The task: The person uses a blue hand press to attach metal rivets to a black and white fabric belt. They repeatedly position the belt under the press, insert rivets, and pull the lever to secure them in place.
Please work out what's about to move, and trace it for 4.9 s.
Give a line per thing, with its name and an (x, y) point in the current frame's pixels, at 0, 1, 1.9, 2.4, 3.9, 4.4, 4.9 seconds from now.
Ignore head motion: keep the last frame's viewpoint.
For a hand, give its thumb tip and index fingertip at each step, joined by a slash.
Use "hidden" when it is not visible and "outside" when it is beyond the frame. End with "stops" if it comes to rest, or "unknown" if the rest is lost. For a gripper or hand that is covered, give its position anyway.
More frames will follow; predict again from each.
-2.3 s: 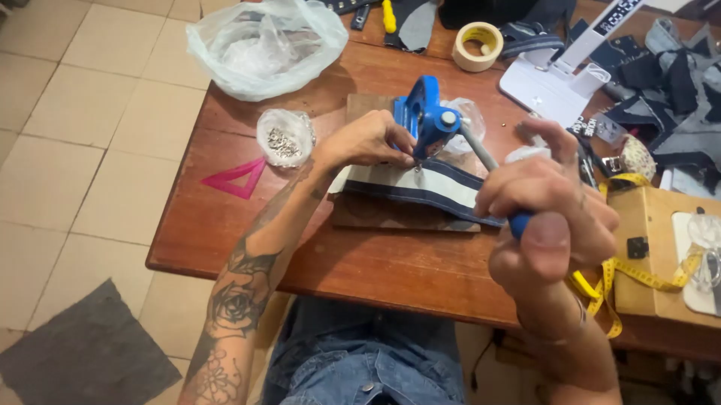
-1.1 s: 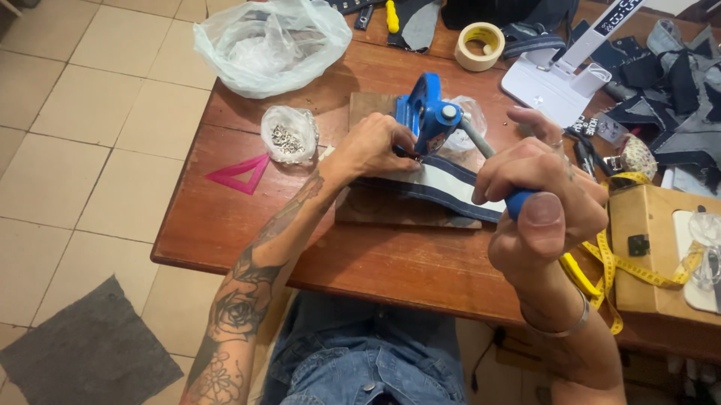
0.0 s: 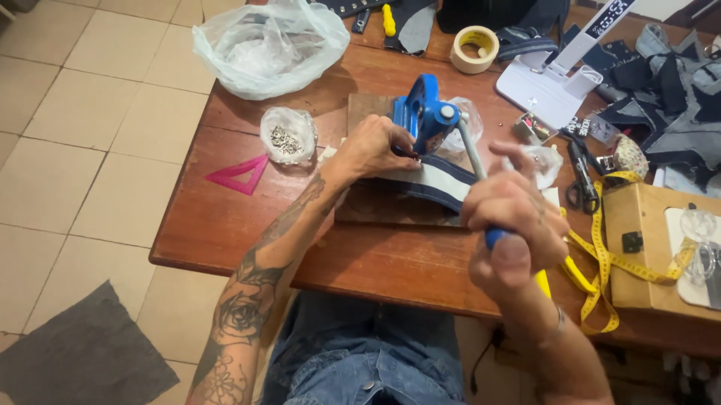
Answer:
black and white fabric belt: (439, 182) (444, 183) (447, 182) (452, 180) (431, 219) stops
metal press lever with blue grip: (478, 166) (505, 112) (484, 42) stops
left hand: (418, 167)/(413, 153) (416, 167)/(413, 152) (408, 145)/(401, 148) (413, 162)/(412, 154) (380, 204)/(382, 181) (380, 212)/(380, 183) (394, 206)/(397, 189)
right hand: (510, 234)/(472, 232) (513, 120)/(495, 128) (429, 150)/(428, 153) (414, 154)/(416, 156) (467, 211)/(479, 199) (462, 131)/(461, 128) (446, 121)/(452, 115)

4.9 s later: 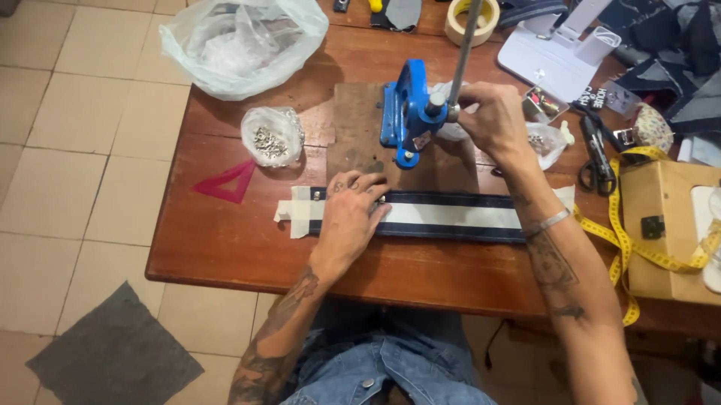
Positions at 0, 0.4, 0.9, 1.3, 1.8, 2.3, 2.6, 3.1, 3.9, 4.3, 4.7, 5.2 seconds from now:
black and white fabric belt: (430, 215) (427, 215) (425, 219) (424, 220) (425, 227) (426, 220) (427, 193) (427, 173) (425, 173) (422, 170) (424, 190) (425, 177)
left hand: (388, 205)/(390, 187) (386, 208)/(386, 196) (391, 207)/(388, 196) (392, 204)/(390, 194) (395, 215)/(395, 202) (393, 207)/(392, 198) (403, 171)/(399, 155) (401, 156)/(387, 138) (406, 158)/(391, 136) (400, 155)/(387, 132) (404, 172)/(386, 144) (406, 159)/(383, 140)
right hand: (439, 108)/(445, 101) (436, 178)/(436, 167) (400, 202)/(394, 190) (392, 204)/(395, 186) (401, 207)/(414, 184) (400, 205)/(415, 184) (409, 167)/(441, 150) (412, 142)/(439, 126) (409, 145)/(434, 129) (407, 144)/(425, 127) (408, 170)/(423, 141) (410, 151)/(446, 128)

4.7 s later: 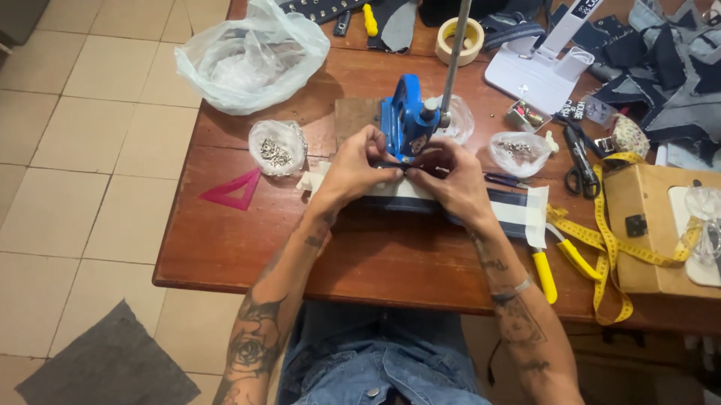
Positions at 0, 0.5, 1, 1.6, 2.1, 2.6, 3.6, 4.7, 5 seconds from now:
black and white fabric belt: (421, 194) (422, 182) (426, 182) (426, 186) (421, 178) stops
left hand: (402, 177)/(385, 152) (404, 165)/(382, 149) (396, 167)/(384, 147) (405, 168)/(400, 154) (404, 164)/(399, 153) (412, 166)/(409, 155) (368, 159)/(379, 151) (403, 165)/(407, 151) (402, 166)/(407, 150)
right hand: (406, 174)/(419, 148) (408, 157)/(440, 136) (408, 160)/(432, 136) (417, 163)/(423, 153) (443, 146)/(446, 133) (276, 137)/(273, 141) (285, 164)/(283, 144) (415, 157)/(415, 160) (412, 154)/(413, 159)

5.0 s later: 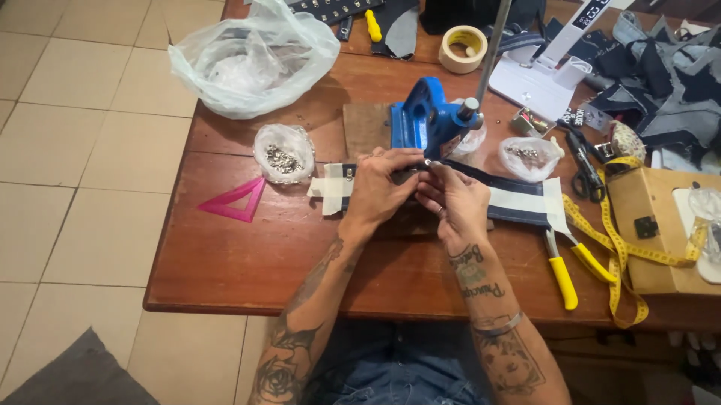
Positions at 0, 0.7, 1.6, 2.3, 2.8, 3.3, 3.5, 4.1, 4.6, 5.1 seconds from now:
black and white fabric belt: (442, 186) (447, 188) (450, 186) (449, 187) (462, 190) (459, 189) (458, 188) (455, 188) (460, 188) (448, 186)
right hand: (431, 163)/(431, 169) (429, 171)/(427, 175) (432, 174)/(443, 169) (441, 175)/(454, 168) (553, 161)/(553, 155) (523, 164)/(523, 165) (523, 172)/(521, 170) (530, 145)/(526, 142) (543, 162)/(541, 156) (505, 158)/(504, 149)

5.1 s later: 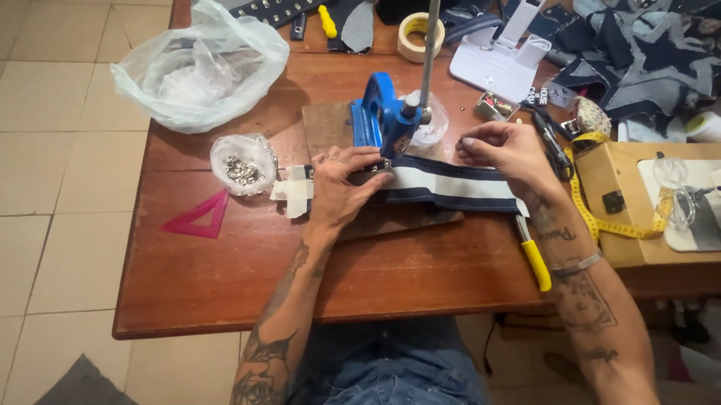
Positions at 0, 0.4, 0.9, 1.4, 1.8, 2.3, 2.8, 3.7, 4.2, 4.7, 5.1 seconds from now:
small plastic bag of rivet caps: (473, 151) (473, 151) (473, 151) (514, 124) (493, 138) (494, 138) (498, 134) stops
right hand: (464, 145)/(463, 135) (446, 149)/(445, 144) (506, 157)/(498, 149) (503, 136)/(501, 118) (493, 140)/(484, 140) (496, 124)/(498, 122) (423, 163)/(421, 162) (429, 180)/(430, 172) (391, 160)/(393, 164) stops

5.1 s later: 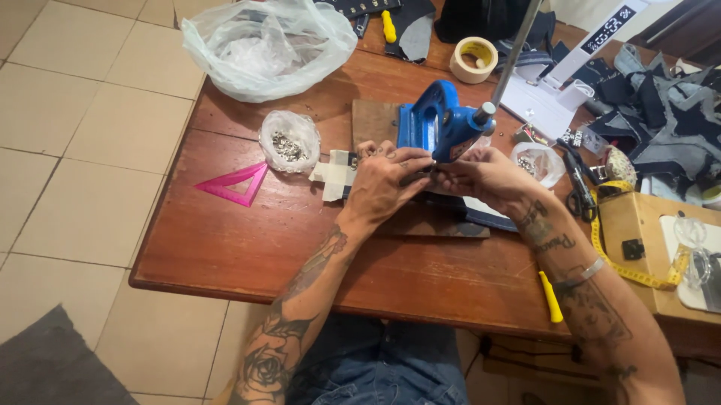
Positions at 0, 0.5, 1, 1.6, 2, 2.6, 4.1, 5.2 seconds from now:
metal press lever with blue grip: (518, 43) (518, 43) (518, 43) (518, 43) (518, 43) (518, 43) (546, 89) (562, 158)
right hand: (437, 166)/(442, 171) (437, 165)/(441, 172) (433, 165)/(436, 172) (478, 156)/(478, 144) (449, 188)/(451, 165) (484, 164)/(490, 142) (665, 20)/(602, 50) (660, 217)/(637, 208)

